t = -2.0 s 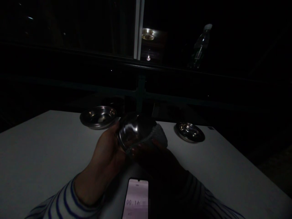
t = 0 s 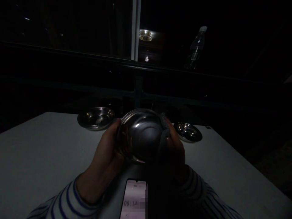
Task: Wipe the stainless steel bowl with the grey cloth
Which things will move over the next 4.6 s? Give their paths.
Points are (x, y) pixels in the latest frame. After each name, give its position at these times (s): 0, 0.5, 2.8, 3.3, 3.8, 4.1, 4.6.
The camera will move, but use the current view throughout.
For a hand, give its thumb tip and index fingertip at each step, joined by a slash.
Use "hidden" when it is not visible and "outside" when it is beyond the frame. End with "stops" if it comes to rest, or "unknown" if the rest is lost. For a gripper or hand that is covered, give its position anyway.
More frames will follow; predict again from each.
stainless steel bowl: (142, 136) (140, 133) (146, 138) (147, 141) (146, 144) (145, 140) (145, 141)
grey cloth: (163, 133) (160, 135) (152, 141) (155, 134) (159, 133) (150, 141) (151, 142)
left hand: (125, 123)/(133, 124) (124, 126)/(133, 121) (133, 125)/(139, 131) (137, 127)/(141, 136) stops
right hand: (167, 139)/(165, 119) (145, 153)/(140, 144) (145, 157)/(140, 150) (150, 151)/(146, 145) (156, 143)/(151, 139) (142, 158)/(139, 154) (138, 159)/(135, 157)

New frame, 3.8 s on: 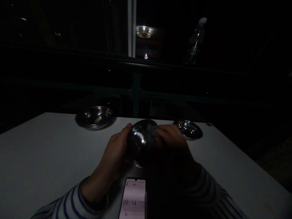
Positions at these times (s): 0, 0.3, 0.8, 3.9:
stainless steel bowl: (143, 143) (142, 139) (142, 139) (139, 133)
grey cloth: (156, 131) (148, 139) (149, 141) (155, 140)
left hand: (134, 125)/(138, 136) (132, 125)/(137, 134) (132, 126)/(137, 135) (125, 126)/(132, 125)
right hand: (154, 142)/(149, 137) (139, 157)/(136, 153) (136, 158)/(132, 156) (141, 158)/(139, 154)

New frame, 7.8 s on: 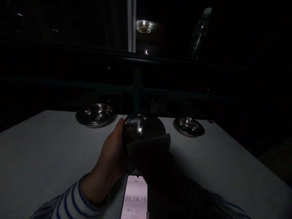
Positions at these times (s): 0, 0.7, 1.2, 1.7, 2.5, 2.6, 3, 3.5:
stainless steel bowl: (144, 134) (137, 126) (139, 128) (138, 128) (139, 131) (137, 130) (137, 129) (142, 134)
grey cloth: (150, 145) (159, 135) (165, 131) (154, 142) (156, 135) (154, 137) (155, 135) (160, 130)
left hand: (129, 123)/(136, 127) (119, 117)/(125, 114) (120, 118)/(126, 115) (120, 119)/(125, 115) (122, 118)/(128, 118) (121, 119)/(127, 117) (122, 117)/(126, 117) (125, 119)/(130, 119)
right hand: (135, 169)/(128, 158) (145, 152)/(145, 153) (158, 145)/(155, 138) (151, 152)/(149, 148) (160, 143)/(155, 135) (157, 145)/(153, 138) (156, 146)/(152, 138) (163, 142)/(158, 134)

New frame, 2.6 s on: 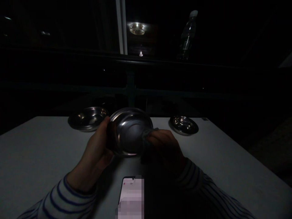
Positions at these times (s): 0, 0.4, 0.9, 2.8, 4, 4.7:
stainless steel bowl: (130, 132) (130, 130) (136, 136) (141, 139) (140, 140) (142, 148)
grey cloth: (147, 137) (147, 136) (152, 131) hidden (143, 137) (147, 127)
left hand: (113, 121)/(119, 119) (114, 120)/(119, 120) (117, 121)/(122, 121) (132, 126)/(135, 137) (128, 125)/(134, 141) (129, 126)/(138, 148)
right hand: (150, 146)/(145, 139) (149, 147)/(145, 139) (155, 142)/(150, 135) unknown

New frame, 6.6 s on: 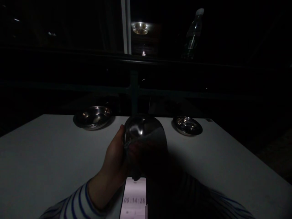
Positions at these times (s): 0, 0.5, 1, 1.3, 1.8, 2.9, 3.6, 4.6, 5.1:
stainless steel bowl: (145, 137) (143, 144) (135, 131) (141, 137) (142, 140) (139, 138) (139, 140) (140, 142) (140, 139)
grey cloth: (150, 137) (158, 127) (152, 135) (162, 130) (164, 126) (154, 130) (148, 135) (152, 135) (146, 143)
left hand: (129, 126)/(139, 129) (132, 131)/(138, 136) (119, 121)/(124, 118) (125, 124)/(131, 123) (127, 125)/(134, 128) (123, 123)/(130, 126) (123, 122)/(130, 126) (128, 123)/(133, 128) (127, 123)/(131, 126)
right hand: (137, 159)/(127, 152) (145, 147)/(139, 134) (143, 157)/(134, 151) (168, 133)/(160, 118) (158, 143)/(151, 134) (159, 138)/(157, 132) (149, 147)/(145, 138) (152, 145)/(148, 137) (147, 152)/(142, 147)

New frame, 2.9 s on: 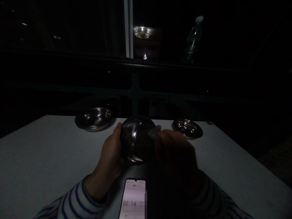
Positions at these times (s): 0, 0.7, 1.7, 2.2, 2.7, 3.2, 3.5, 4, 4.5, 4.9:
grey cloth: (155, 133) (149, 138) (152, 138) (146, 145) (151, 139) (145, 148) (149, 141) (148, 143) (151, 139) (151, 140)
left hand: (124, 125)/(131, 129) (124, 124)/(131, 128) (129, 125)/(134, 130) (128, 125)/(132, 129) (131, 126)/(134, 131) (128, 125)/(132, 129) (128, 125)/(132, 129) (129, 124)/(133, 129) (127, 124)/(130, 127) (125, 123)/(129, 127)
right hand: (160, 141)/(157, 135) (150, 149)/(145, 141) (152, 148)/(148, 140) (147, 155)/(143, 150) (148, 151)/(148, 145) (145, 156)/(142, 152) (149, 152)/(146, 145) (148, 154)/(144, 148) (151, 148)/(148, 142) (151, 147)/(148, 142)

